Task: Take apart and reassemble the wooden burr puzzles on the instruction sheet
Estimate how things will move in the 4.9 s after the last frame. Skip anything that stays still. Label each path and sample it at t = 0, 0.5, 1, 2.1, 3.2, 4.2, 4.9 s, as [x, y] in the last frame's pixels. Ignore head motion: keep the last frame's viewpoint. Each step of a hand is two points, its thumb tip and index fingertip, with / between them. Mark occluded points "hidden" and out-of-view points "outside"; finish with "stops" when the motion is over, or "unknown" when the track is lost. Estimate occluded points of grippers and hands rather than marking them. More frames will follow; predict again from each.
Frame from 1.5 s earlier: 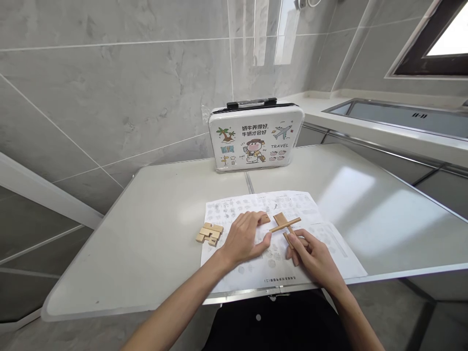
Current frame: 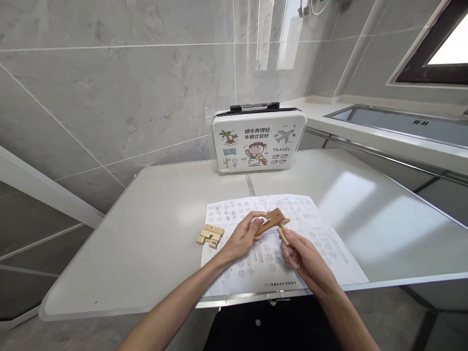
dark wooden burr puzzle: [279, 225] [279, 231] [278, 230] [297, 210] [308, 197] stops
light notched wooden piece: [214, 229] [214, 229] [214, 229] [214, 229] [214, 229] [216, 229] [255, 222]
light notched wooden piece: [211, 235] [211, 235] [211, 235] [211, 235] [211, 235] [212, 235] [254, 229]
light notched wooden piece: [207, 242] [207, 242] [207, 242] [207, 242] [207, 242] [209, 242] [253, 236]
right hand: [284, 229]/[281, 242] [282, 234]/[283, 250] [283, 239]/[285, 254] [302, 217]/[299, 229] [309, 204]/[312, 212] [306, 243]/[304, 245] [306, 240]/[302, 244]

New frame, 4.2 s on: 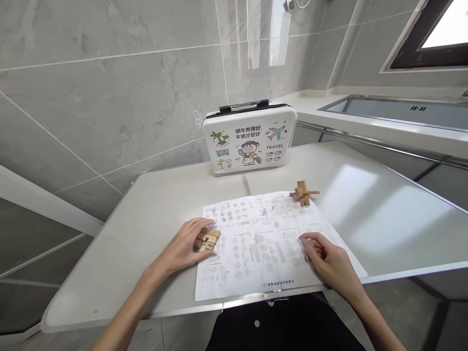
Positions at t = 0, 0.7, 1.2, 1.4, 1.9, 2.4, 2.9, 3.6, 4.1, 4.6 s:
light notched wooden piece: [211, 232] [250, 223] [256, 226] [256, 226] [247, 225] [228, 205] [237, 211] [240, 210] [240, 213] [239, 215]
light notched wooden piece: [208, 239] [249, 230] [256, 232] [256, 233] [256, 231] [246, 210] [239, 209] stops
light notched wooden piece: [205, 246] [248, 237] [257, 240] [256, 241] [256, 242] [256, 233] stops
left hand: [215, 252]/[216, 224] [252, 244]/[248, 218] [264, 246]/[257, 223] [254, 235]/[256, 228] [243, 227]/[242, 225] [227, 204]/[232, 210] [239, 215]/[244, 217] [241, 217]/[246, 218] [242, 219]/[242, 202] [239, 215]/[240, 204]
right hand: [302, 241]/[301, 243] [301, 238]/[299, 242] [298, 238]/[296, 243] [285, 243]/[281, 242] [266, 246]/[264, 241] [254, 215]/[256, 213] [245, 210]/[246, 210] [245, 209]/[246, 209] [246, 209]/[246, 208] [244, 216]/[243, 209]

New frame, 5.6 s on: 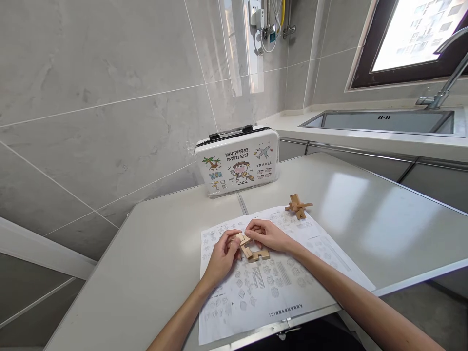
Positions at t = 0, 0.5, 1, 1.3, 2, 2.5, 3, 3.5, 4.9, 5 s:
light notched wooden piece: [246, 249] [246, 249] [230, 235] [235, 235] [243, 240] [235, 236] [232, 233] [235, 235] [238, 237] [239, 238]
light notched wooden piece: [243, 239] [240, 240] [231, 234] [236, 237] [240, 235] [233, 233] [230, 232] [231, 232] stops
light notched wooden piece: [259, 255] [259, 255] [259, 255] [259, 255] [259, 255] [256, 256] [250, 232] [243, 233] stops
left hand: [241, 239]/[242, 234] [255, 257]/[244, 234] [240, 238]/[232, 229] [245, 244]/[236, 230] [240, 237]/[243, 231] [231, 231]/[236, 230] [229, 230]/[233, 228] [232, 233]/[232, 226] [246, 246]/[236, 225] [245, 245]/[236, 225]
right hand: [245, 233]/[248, 237] [246, 232]/[249, 235] [246, 232]/[250, 236] [245, 238]/[242, 232] [245, 236]/[244, 230] [248, 266]/[253, 254] [245, 234]/[248, 235] [246, 229]/[250, 232] [246, 226]/[247, 233] [245, 226]/[243, 230]

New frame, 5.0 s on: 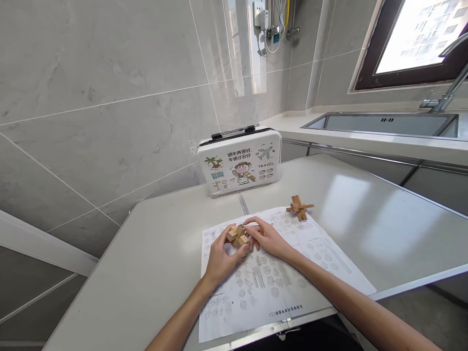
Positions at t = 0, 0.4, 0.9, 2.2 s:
light notched wooden piece: [239, 238] [240, 240] [240, 240] [278, 208]
light notched wooden piece: [233, 235] [235, 240] [235, 240] [278, 208]
light notched wooden piece: [241, 232] [242, 236] [241, 237] [278, 208]
left hand: [245, 245]/[236, 225] [244, 251]/[241, 230] [247, 251]/[239, 226] [242, 239]/[241, 234]
right hand: [246, 226]/[244, 230] [245, 231]/[249, 245] [244, 231]/[248, 247] [276, 203]/[276, 213]

